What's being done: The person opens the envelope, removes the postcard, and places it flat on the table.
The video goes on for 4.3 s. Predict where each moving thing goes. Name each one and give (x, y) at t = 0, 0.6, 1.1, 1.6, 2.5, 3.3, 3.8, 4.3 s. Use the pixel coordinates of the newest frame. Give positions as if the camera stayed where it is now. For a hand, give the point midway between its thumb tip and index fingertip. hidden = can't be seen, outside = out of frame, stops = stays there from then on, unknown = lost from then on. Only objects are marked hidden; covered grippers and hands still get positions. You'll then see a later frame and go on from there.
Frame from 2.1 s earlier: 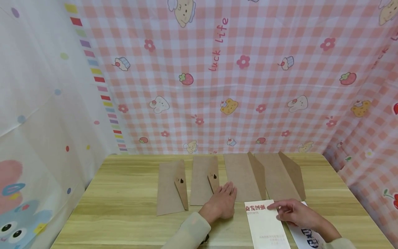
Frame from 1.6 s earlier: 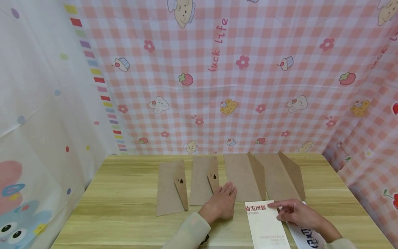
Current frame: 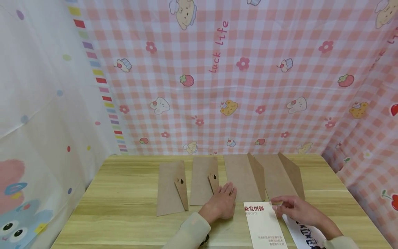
left hand: (234, 193) (235, 192) (229, 187) (217, 183) unknown
right hand: (268, 201) (259, 198) (251, 195) (241, 189) (220, 182) (214, 186) stops

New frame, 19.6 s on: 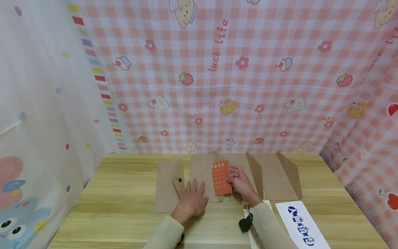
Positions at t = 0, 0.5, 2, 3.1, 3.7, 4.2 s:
orange postcard: (221, 178) (221, 177) (222, 178) (225, 177) (227, 177) (229, 176)
right hand: (226, 170) (226, 169) (226, 173) (231, 172) (233, 172) (235, 171)

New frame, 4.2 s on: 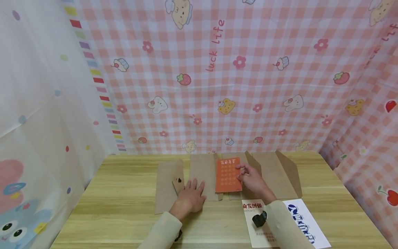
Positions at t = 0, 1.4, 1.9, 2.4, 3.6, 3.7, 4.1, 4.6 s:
orange postcard: (229, 175) (231, 181) (232, 186) (234, 192) (233, 213) (233, 215) (230, 219) (229, 222)
right hand: (234, 171) (236, 175) (238, 179) (240, 184) (239, 205) (238, 207) (236, 212) (236, 214)

